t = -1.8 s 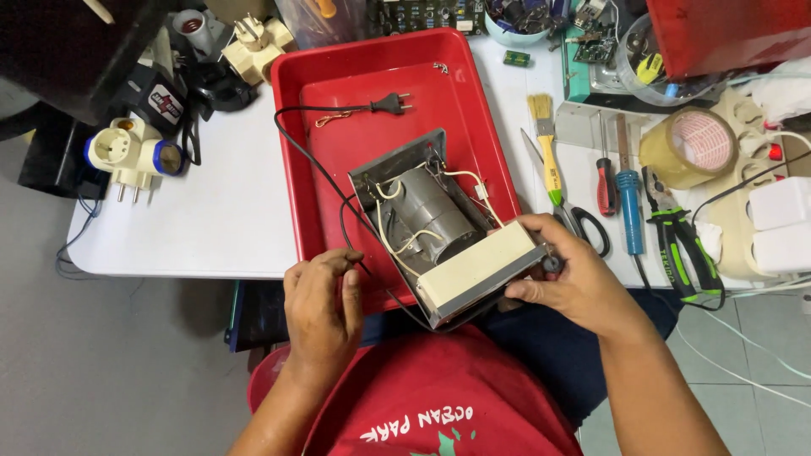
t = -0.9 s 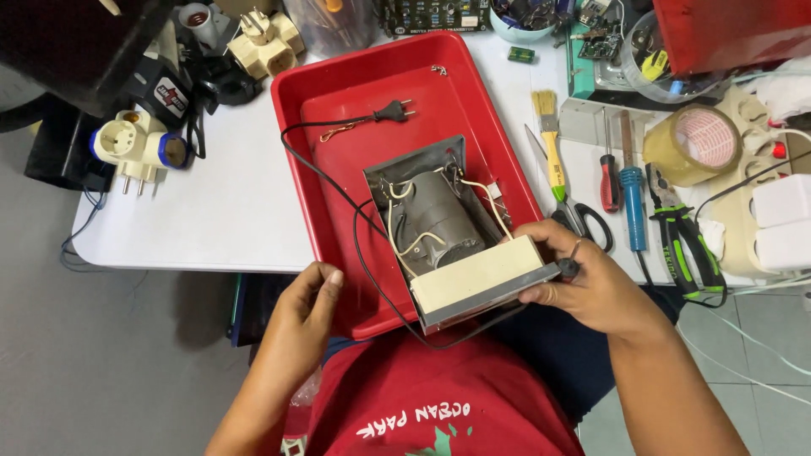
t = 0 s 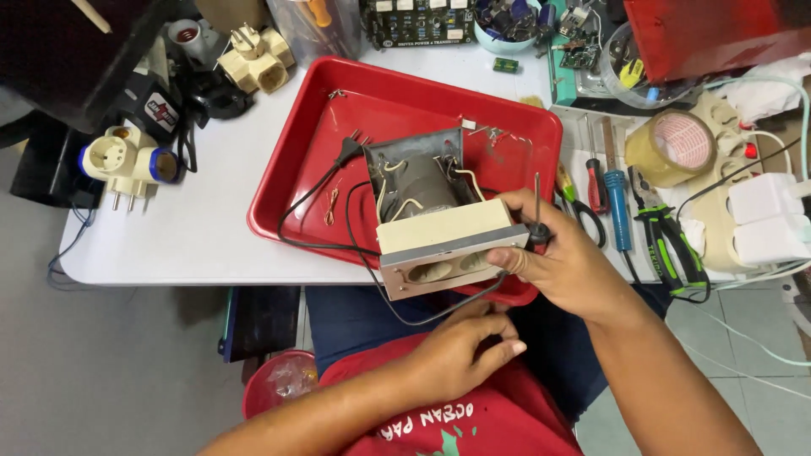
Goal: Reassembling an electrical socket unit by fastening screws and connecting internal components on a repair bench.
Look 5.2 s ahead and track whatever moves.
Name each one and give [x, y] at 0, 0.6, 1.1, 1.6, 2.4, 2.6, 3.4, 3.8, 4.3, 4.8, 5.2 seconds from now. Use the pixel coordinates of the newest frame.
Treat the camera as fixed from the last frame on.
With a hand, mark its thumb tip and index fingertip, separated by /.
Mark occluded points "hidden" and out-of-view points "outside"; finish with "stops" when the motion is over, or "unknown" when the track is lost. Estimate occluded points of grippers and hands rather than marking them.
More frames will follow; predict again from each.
red plastic tray: [408, 179] [396, 145] [396, 139] stops
metal socket unit with transformer and cord: [433, 212] [406, 178] [412, 167] stops
red and black screwdriver: [539, 233] [498, 197] [495, 180] [526, 174] [543, 228] [541, 253] [523, 282] [524, 287] [523, 288] [515, 303] [514, 316]
small screw: hidden hidden hidden hidden hidden hidden [433, 239] [433, 246] [432, 253] [430, 276] [432, 298]
left hand: [520, 346]/[511, 349] [532, 251]/[538, 219] [540, 314]/[535, 314] [462, 325]/[461, 329] [425, 262]/[429, 262] [425, 237]/[425, 243] [426, 228]/[436, 241] [424, 237]/[430, 251] [425, 242]/[428, 256] [422, 269]/[423, 279] [426, 292]/[429, 300]
right hand: [489, 252]/[488, 212] [452, 215]/[453, 179] [458, 208]/[458, 175] [506, 187]/[498, 146] [535, 234]/[517, 221] [535, 268]/[536, 247] [522, 292]/[527, 263] [523, 297]/[526, 265] [526, 295]/[529, 266] [524, 312]/[522, 284] [522, 327]/[518, 297]

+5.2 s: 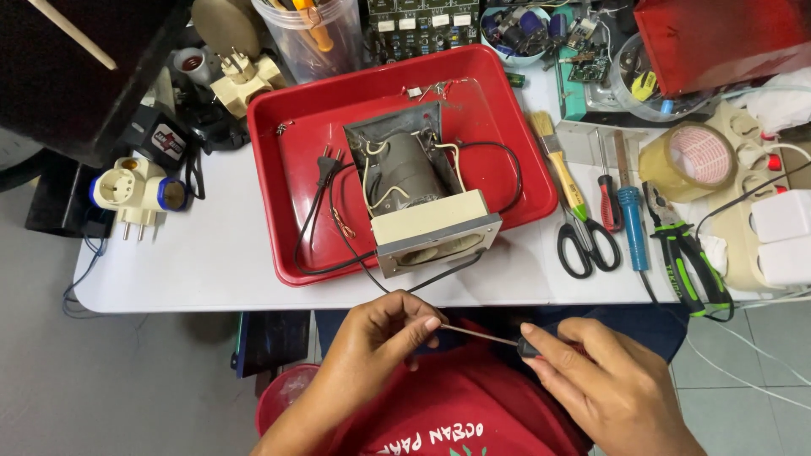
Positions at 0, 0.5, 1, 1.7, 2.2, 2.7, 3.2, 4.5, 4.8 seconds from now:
red and black screwdriver: [527, 346] [572, 321] [554, 321] [550, 330] [559, 329] [555, 331] [542, 355] [547, 351] [543, 357]
small screw: [442, 326] hidden hidden hidden hidden [461, 338] [458, 310] [465, 307] [468, 313]
left hand: [436, 320]/[439, 328] [364, 286]/[375, 320] [439, 336]/[439, 335] [461, 344]/[455, 346] [463, 347]/[465, 344] [460, 343]/[459, 338] [453, 305]/[455, 306] [457, 306]/[461, 306] [460, 310]/[466, 311]
right hand: [536, 357]/[531, 327] [571, 342]/[578, 303] [552, 338]/[549, 304] [549, 347]/[542, 312] [556, 349]/[556, 305] [564, 348]/[555, 312] [557, 370]/[561, 348] [564, 368]/[562, 343] [559, 377]/[554, 349]

